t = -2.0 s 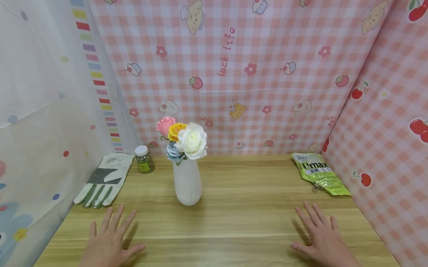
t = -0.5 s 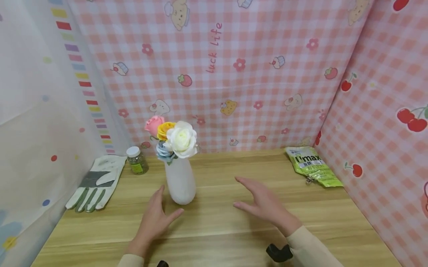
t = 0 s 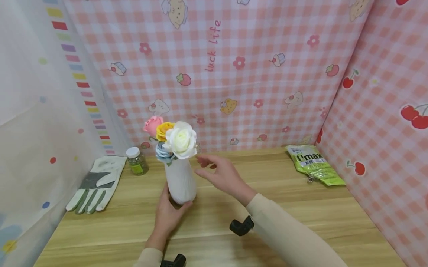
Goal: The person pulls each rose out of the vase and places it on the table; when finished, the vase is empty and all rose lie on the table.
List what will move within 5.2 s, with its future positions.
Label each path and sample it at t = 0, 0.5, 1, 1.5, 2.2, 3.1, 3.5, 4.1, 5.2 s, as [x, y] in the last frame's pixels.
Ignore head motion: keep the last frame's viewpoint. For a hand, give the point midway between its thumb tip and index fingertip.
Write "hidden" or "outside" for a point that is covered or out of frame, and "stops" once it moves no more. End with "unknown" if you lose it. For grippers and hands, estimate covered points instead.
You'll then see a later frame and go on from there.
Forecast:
peach rose: hidden hidden [181, 122] [191, 124] [191, 122] [192, 114] [207, 100] [262, 92] [290, 149]
right hand: [196, 162] [189, 147] [185, 146] [189, 138] [187, 142] [189, 134] [192, 121] [234, 108] [285, 164]

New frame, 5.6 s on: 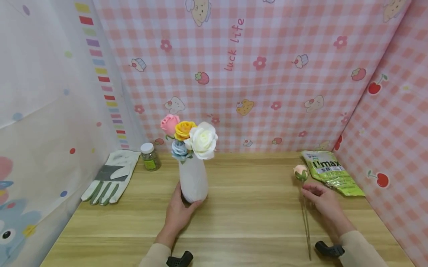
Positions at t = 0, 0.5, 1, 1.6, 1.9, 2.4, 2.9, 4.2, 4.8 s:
right hand: [297, 185] [297, 191] [296, 193] [295, 193] [296, 193] [298, 190] [298, 190] [262, 161] [219, 148]

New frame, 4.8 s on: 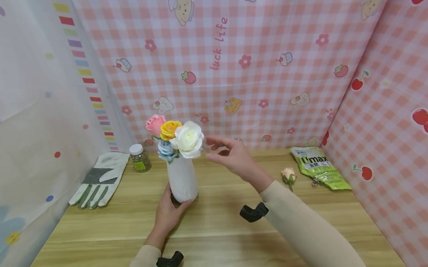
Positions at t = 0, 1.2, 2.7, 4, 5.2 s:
white rose: [189, 139] [188, 143] [194, 128] [195, 116] [207, 108]
right hand: [205, 147] [185, 147] [185, 136] [184, 138] [190, 133]

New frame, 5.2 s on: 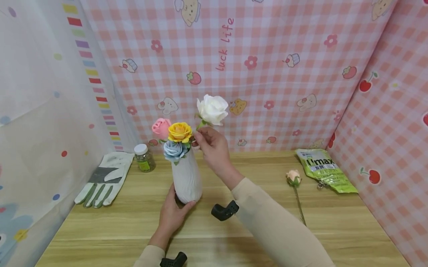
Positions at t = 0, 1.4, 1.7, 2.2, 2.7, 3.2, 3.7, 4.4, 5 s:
white rose: [213, 109] [229, 105] [225, 103] [228, 106] [252, 108] [289, 117] [292, 139] [269, 157] [271, 172]
right hand: [195, 134] [202, 129] [200, 128] [201, 129] [215, 125] [249, 125] [267, 153] [265, 178] [270, 190]

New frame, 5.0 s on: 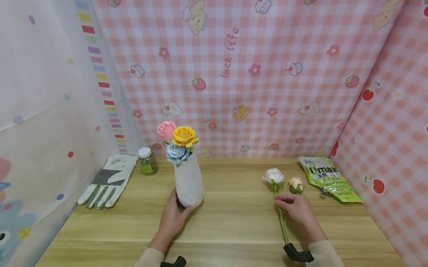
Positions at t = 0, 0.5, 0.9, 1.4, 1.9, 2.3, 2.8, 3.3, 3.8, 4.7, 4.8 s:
right hand: [272, 197] [274, 201] [273, 201] [273, 201] [274, 199] [272, 188] [241, 166] [199, 149] [190, 147] [186, 148] [186, 149]

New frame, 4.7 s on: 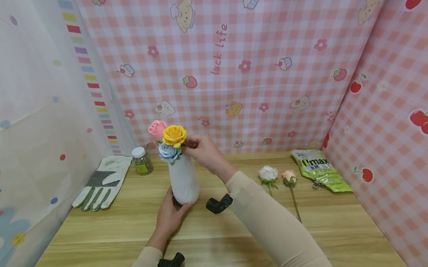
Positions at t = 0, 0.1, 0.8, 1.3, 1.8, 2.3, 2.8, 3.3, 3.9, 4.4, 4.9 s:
large yellow rose: [175, 136] [174, 136] [178, 139] [179, 133] [186, 125] [198, 116] [232, 109] [256, 118] [265, 120] [283, 123] [274, 133]
right hand: [180, 146] [180, 147] [180, 147] [181, 148] [185, 139] [194, 128] [217, 118] [236, 124] [245, 124] [261, 126] [259, 140]

